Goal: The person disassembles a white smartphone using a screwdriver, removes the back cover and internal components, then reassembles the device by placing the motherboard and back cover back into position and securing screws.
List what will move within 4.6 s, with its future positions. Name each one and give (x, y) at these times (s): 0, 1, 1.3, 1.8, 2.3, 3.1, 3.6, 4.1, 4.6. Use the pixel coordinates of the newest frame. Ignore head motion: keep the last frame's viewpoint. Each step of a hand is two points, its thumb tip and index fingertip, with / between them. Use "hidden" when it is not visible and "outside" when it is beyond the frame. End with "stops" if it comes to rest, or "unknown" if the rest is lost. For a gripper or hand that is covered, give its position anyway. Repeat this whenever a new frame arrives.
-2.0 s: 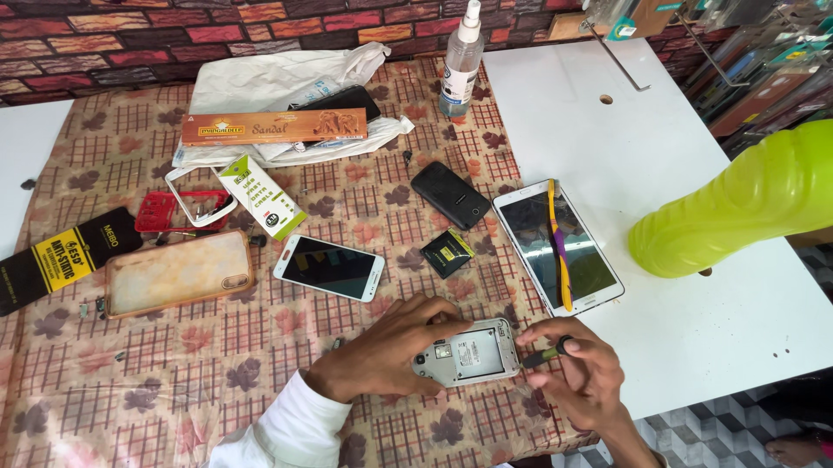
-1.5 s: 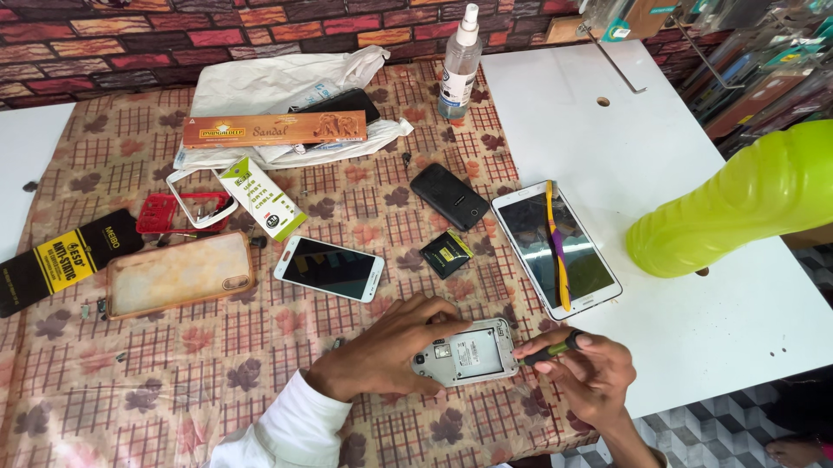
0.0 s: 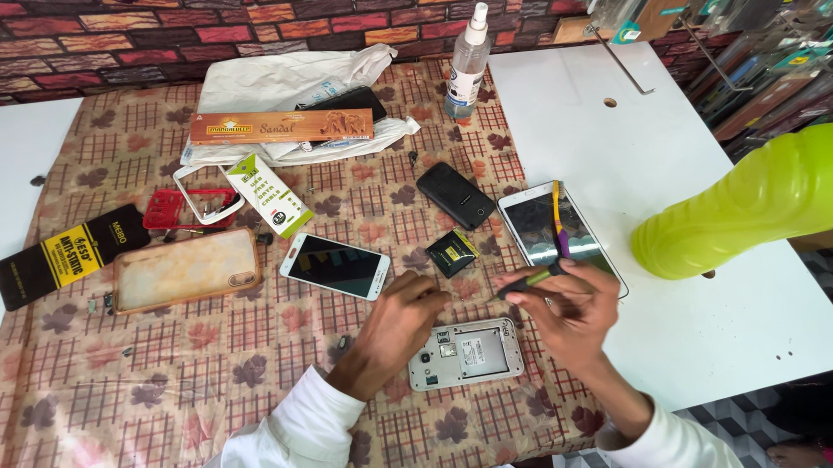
black and green screwdriver: (527, 281) (538, 306) (538, 304) (528, 307) (520, 312) (525, 308) (527, 305) stops
left hand: (434, 313)/(447, 303) (450, 330)/(449, 314) (452, 382)/(456, 324) (436, 400)/(458, 325) stops
right hand: (518, 293)/(564, 260) (533, 319)/(568, 288) (532, 318)/(565, 286) (517, 329)/(544, 288) (518, 326)/(530, 298) (513, 322)/(540, 286) (517, 319)/(544, 282) (521, 318)/(549, 281) (523, 323)/(550, 288)

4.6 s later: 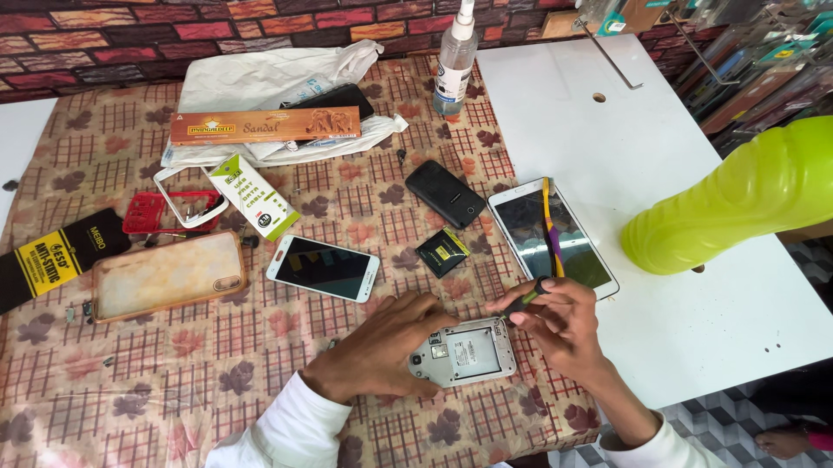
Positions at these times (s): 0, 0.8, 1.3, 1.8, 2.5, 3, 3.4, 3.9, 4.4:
right hand: (515, 321)/(541, 286) (514, 319)/(542, 280) (515, 317)/(538, 276) (513, 322)/(536, 281) (499, 331)/(540, 284) (504, 328)/(538, 284) (506, 331)/(540, 284) (509, 316)/(544, 271) (517, 319)/(543, 275)

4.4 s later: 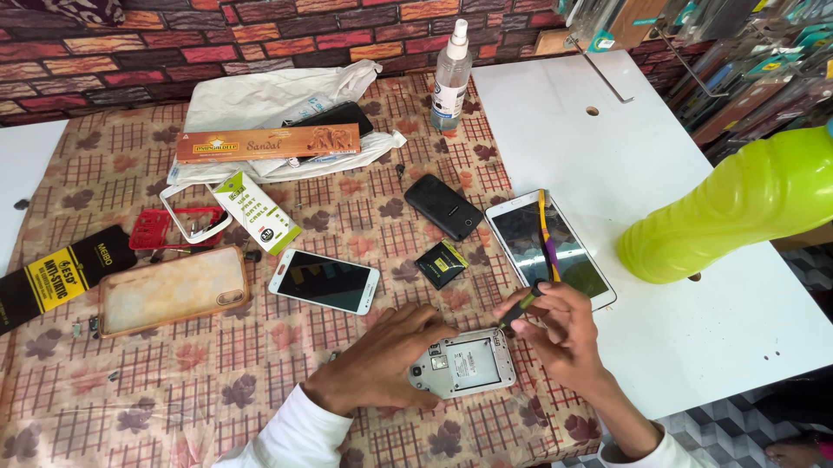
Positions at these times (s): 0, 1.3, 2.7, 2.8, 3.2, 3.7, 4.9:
black and green screwdriver: (519, 308) (510, 305) (485, 338) (487, 337) (488, 341) (538, 312) (548, 300)
left hand: (428, 413)/(452, 336) (444, 413)/(451, 340) (431, 434)/(448, 341) (433, 433)/(448, 340) (434, 432)/(449, 339) (432, 430)/(449, 337) (427, 427)/(452, 337)
right hand: (514, 328)/(538, 284) (513, 326)/(505, 288) (517, 348)/(504, 330) (503, 347)/(501, 331) (510, 347)/(505, 331) (512, 311)/(509, 306) (532, 318)/(549, 268)

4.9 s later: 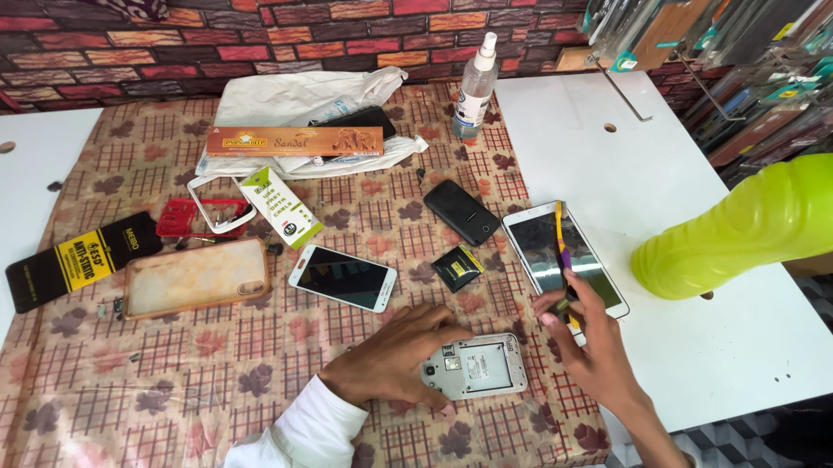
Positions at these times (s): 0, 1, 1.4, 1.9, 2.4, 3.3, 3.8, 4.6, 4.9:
black and green screwdriver: (564, 303) (541, 305) (541, 309) (539, 309) (542, 311) (536, 319) (533, 315) (540, 315) (553, 311)
right hand: (546, 321)/(566, 272) (532, 320)/(568, 282) (530, 323)/(569, 285) (528, 324)/(566, 286) (530, 326)/(567, 292) (527, 334)/(556, 304) (515, 336)/(551, 292) (529, 331)/(564, 289) (536, 328)/(586, 290)

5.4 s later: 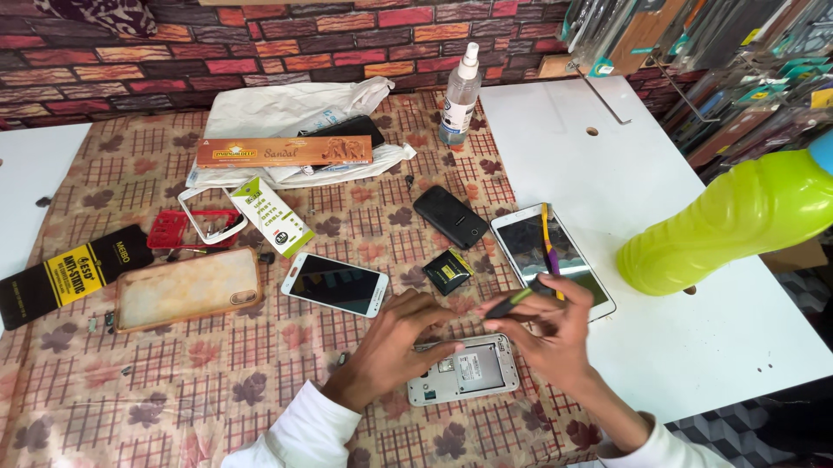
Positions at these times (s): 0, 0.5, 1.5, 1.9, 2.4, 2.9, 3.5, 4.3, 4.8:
black and green screwdriver: (510, 302) (503, 281) (511, 276) (514, 280) (539, 331) (535, 328) (531, 326) (536, 327) (543, 312)
white smartphone with exposed rear housing: (462, 369) (462, 369) (462, 369) (462, 369) (469, 364) (470, 362) (466, 367) (474, 369) (435, 373)
left hand: (459, 352)/(453, 320) (437, 315)/(439, 312) (416, 309)/(430, 295) (449, 381)/(450, 317) (445, 404)/(470, 307) (450, 394)/(481, 306) (413, 404)/(484, 311) (432, 384)/(467, 299) (407, 332)/(420, 307)
right hand: (496, 322)/(539, 277) (488, 299)/(536, 253) (497, 296)/(544, 248) (498, 305)/(541, 256) (525, 343)/(586, 327) (522, 340)/(580, 323) (521, 339)/(571, 313) (521, 336)/(579, 317) (528, 318)/(564, 292)

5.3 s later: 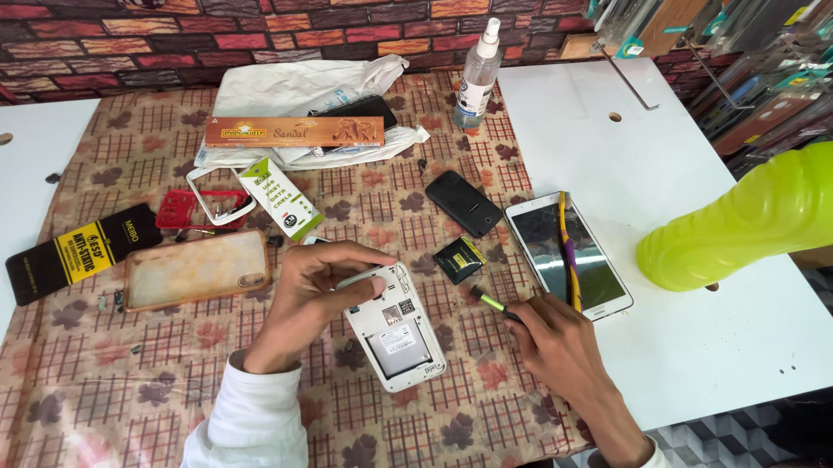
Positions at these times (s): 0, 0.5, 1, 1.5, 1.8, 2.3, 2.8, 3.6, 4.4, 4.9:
black and green screwdriver: (505, 309) (511, 306) (522, 308) (522, 308) (522, 308) (522, 308) (522, 308) (522, 308) hidden hidden
white smartphone with exposed rear housing: (393, 328) (397, 328) (446, 344) (480, 320) (477, 319) (484, 320) (479, 320) (473, 330) (500, 331) (515, 320)
phone motherboard and display assembly: hidden hidden hidden hidden hidden hidden hidden hidden (467, 354) (472, 320)
left hand: (380, 285)/(391, 261) (385, 290)/(398, 266) (443, 314)/(455, 290) (465, 326)/(459, 309) (461, 323)/(447, 316) (460, 332)/(460, 299) (452, 311)/(449, 288) (446, 311)/(449, 264) (472, 341)/(485, 324) (451, 330)/(455, 304)
right hand: (513, 320)/(514, 312) (514, 320)/(518, 303) (465, 368)/(458, 329) (482, 335)/(491, 306) (482, 331)/(492, 311) (486, 330)/(498, 300) (484, 327)/(498, 305) (480, 343)/(494, 310) (499, 330)/(508, 286) (515, 321)/(518, 280)

